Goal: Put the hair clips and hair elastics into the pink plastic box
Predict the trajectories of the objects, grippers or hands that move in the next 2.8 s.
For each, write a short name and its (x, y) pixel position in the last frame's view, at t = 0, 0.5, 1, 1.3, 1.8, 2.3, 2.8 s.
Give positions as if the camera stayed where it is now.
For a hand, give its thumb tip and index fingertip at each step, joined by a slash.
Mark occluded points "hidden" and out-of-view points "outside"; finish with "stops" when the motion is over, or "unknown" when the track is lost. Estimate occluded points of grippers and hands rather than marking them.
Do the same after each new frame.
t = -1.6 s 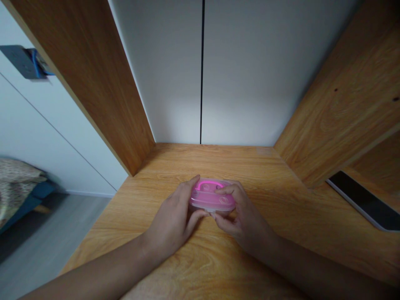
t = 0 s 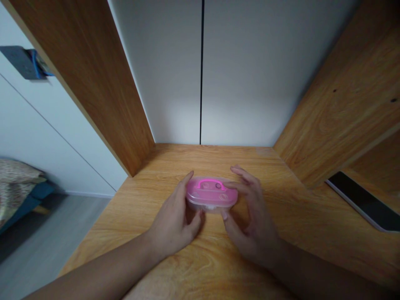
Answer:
pink plastic box: (212, 195) (220, 200) (244, 193) (254, 183) (291, 172) (300, 172) (300, 172)
left hand: (201, 212)/(192, 174) (213, 229)/(204, 179) (204, 220)/(217, 191) (203, 207)/(208, 186) (201, 206)/(205, 188) (201, 206)/(211, 193) (206, 222)/(207, 216)
right hand: (228, 212)/(226, 188) (203, 283)/(192, 279) (220, 249)/(192, 228) (230, 216)/(221, 179) (252, 175)/(258, 158) (234, 189)/(229, 167) (216, 227)/(209, 216)

